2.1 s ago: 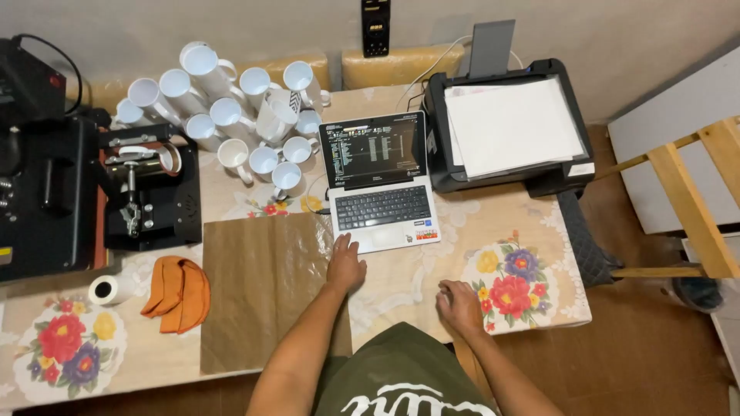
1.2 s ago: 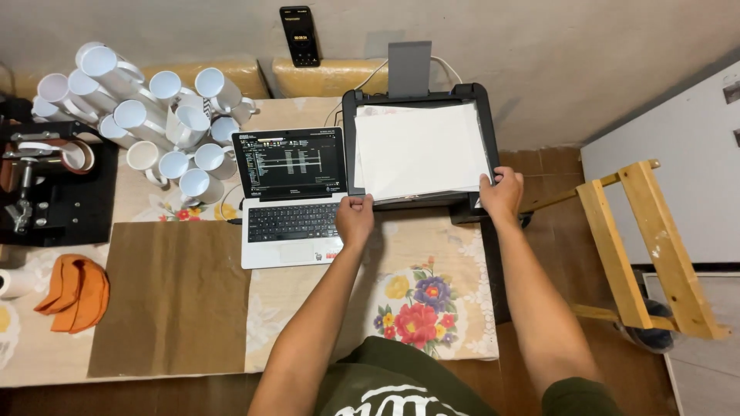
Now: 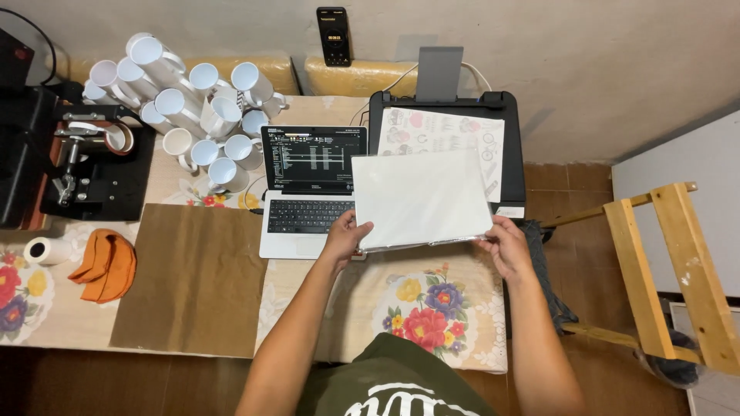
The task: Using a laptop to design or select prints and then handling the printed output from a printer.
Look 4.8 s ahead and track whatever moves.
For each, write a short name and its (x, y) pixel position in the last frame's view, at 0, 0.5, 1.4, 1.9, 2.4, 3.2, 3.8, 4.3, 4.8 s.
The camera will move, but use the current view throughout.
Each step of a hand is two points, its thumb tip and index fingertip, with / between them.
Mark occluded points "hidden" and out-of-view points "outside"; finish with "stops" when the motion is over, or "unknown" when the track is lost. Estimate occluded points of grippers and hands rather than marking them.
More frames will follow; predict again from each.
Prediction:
plastic-wrapped pack of white paper: (421, 200) (319, 284) (280, 307) (303, 295) stops
stack of printed design sheets: (443, 136) (443, 136) (443, 136) (440, 155) (430, 157) (400, 202) (402, 190) (399, 187) (406, 193)
left hand: (372, 224)/(367, 214) (285, 308)/(284, 294) (267, 307)/(257, 293) (354, 226)/(346, 216) (373, 187)/(363, 186) (355, 197)/(355, 196) (370, 220)/(363, 217) (384, 214)/(384, 213) (385, 234)/(385, 230)
right hand: (485, 231)/(486, 217) (374, 302)/(373, 287) (395, 273)/(403, 267) (482, 191)/(505, 193) (478, 201)/(494, 195) (413, 272)/(423, 257) (464, 238)/(459, 238) (450, 231)/(454, 231) (479, 232)/(456, 229)

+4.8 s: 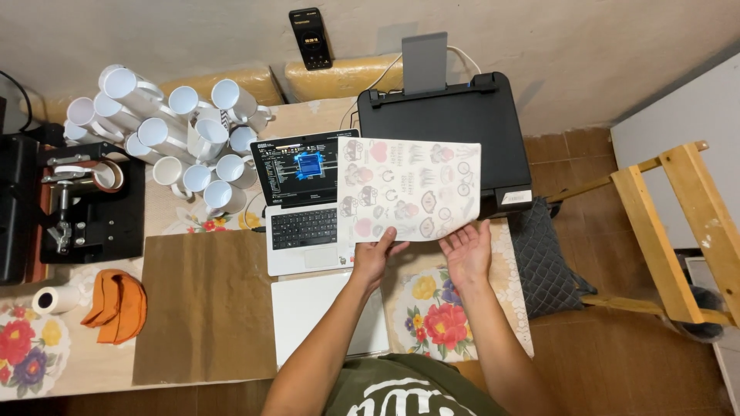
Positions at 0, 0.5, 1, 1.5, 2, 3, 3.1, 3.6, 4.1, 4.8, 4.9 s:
stack of printed design sheets: (408, 191) (424, 212) (437, 210) (453, 220) (451, 223) (428, 215) (425, 214) (416, 222) (414, 254) (415, 266) (416, 266)
left hand: (393, 234)/(392, 230) (408, 241)/(406, 234) (412, 262)/(415, 259) (420, 265)/(428, 259) (427, 248)/(431, 250) (408, 225)/(408, 231) (403, 225)/(404, 230) (395, 231)/(397, 235) (403, 249)/(403, 253) (404, 255)/(403, 263) (405, 255)/(403, 263)
right hand: (489, 221)/(464, 219) (506, 217)/(476, 204) (477, 210)/(486, 195) (491, 206)/(493, 188) (484, 211)/(476, 194) (505, 217)/(474, 204) (510, 218)/(476, 203) (536, 219)/(506, 214) (432, 191)/(442, 154) (441, 191)/(446, 211) (442, 190)/(453, 212)

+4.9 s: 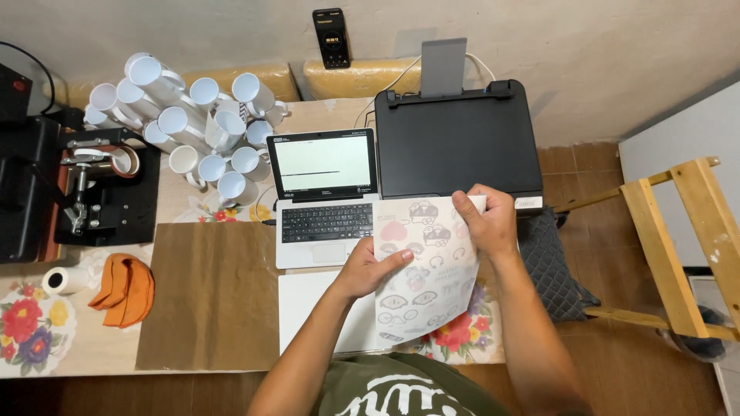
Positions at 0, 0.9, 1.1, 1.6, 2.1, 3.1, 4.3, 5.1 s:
stack of printed design sheets: (427, 263) (412, 211) (402, 208) (356, 164) (401, 167) (387, 148) (389, 144) (402, 146)
left hand: (417, 252)/(415, 260) (376, 204)/(375, 199) (365, 198)/(364, 188) (327, 185)/(321, 161) (370, 202)/(368, 189) (370, 147)/(368, 142) (371, 168)/(368, 161) (386, 181)/(383, 171)
right hand: (456, 191)/(465, 213) (462, 210)/(461, 204) (459, 200)/(456, 194) (469, 218)/(465, 216) (504, 202)/(453, 192) (483, 180)/(460, 172) (450, 225)/(433, 221) (446, 220)/(437, 212)

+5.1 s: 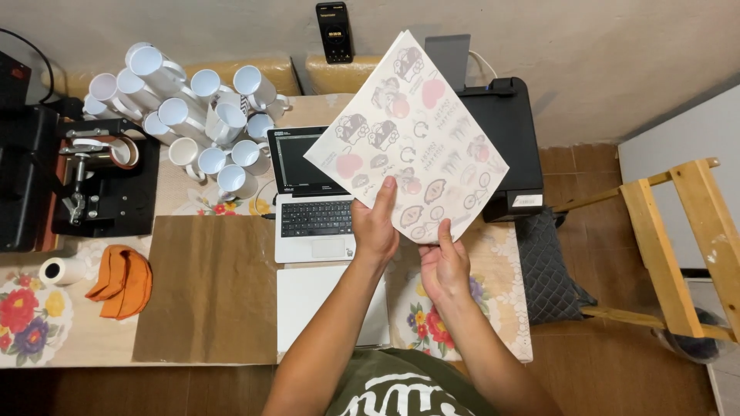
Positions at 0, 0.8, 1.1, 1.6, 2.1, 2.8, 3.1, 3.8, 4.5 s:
stack of printed design sheets: (407, 141) (439, 221) (432, 228) (426, 237) (424, 240) (422, 236) (420, 238) (438, 264) (433, 263)
left hand: (390, 176)/(387, 166) (420, 227)/(420, 229) (420, 230)/(419, 236) (408, 234)/(404, 242) (397, 239)/(391, 247) (391, 236)/(386, 243) (389, 236)/(387, 244) (412, 253)/(407, 259) (414, 258)/(407, 266)
right hand: (449, 216)/(440, 208) (479, 154)/(480, 124) (481, 161)/(467, 145) (448, 191)/(463, 174) (466, 188)/(482, 180) (489, 185)/(500, 167) (490, 188)/(502, 167) (383, 216)/(388, 181) (400, 215)/(409, 185)

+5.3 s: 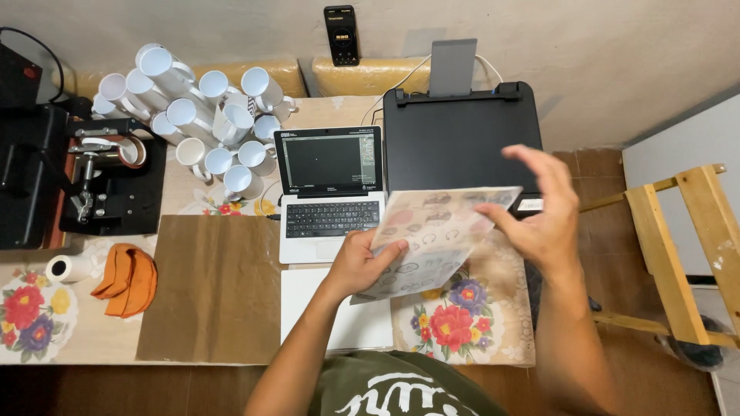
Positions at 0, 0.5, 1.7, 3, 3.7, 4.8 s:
stack of printed design sheets: (432, 237) (415, 223) (462, 223) (442, 216) (332, 171) (413, 215)
left hand: (404, 244)/(399, 254) (384, 220)/(386, 201) (406, 229)/(411, 218) (342, 200)/(343, 201) (226, 180)/(235, 138) (370, 205)/(358, 193)
right hand: (475, 205)/(513, 148) (466, 214)/(475, 191) (462, 217)/(422, 212) (465, 236)/(452, 220) (445, 222)/(449, 204) (473, 219)/(456, 204)

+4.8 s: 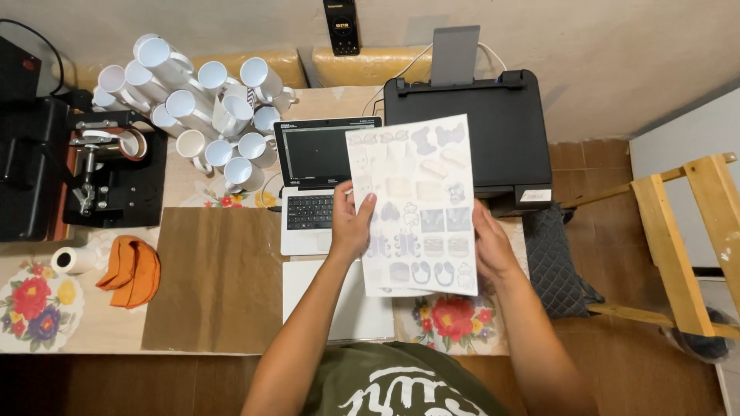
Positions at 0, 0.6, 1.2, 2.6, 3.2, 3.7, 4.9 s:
stack of printed design sheets: (414, 206) (471, 108) (470, 90) (456, 87) (411, 84) (407, 98) (454, 185)
left hand: (371, 196)/(359, 184) (424, 116)/(416, 97) (420, 108)/(418, 101) (419, 134)/(418, 114) (396, 111)/(398, 114) (399, 142)/(392, 130) (429, 193)/(432, 196)
right hand: (475, 210)/(458, 194) (502, 126)/(513, 111) (488, 129)/(509, 108) (538, 86)/(511, 81) (506, 130)/(488, 138) (483, 161)/(450, 156) (464, 147)/(495, 59)

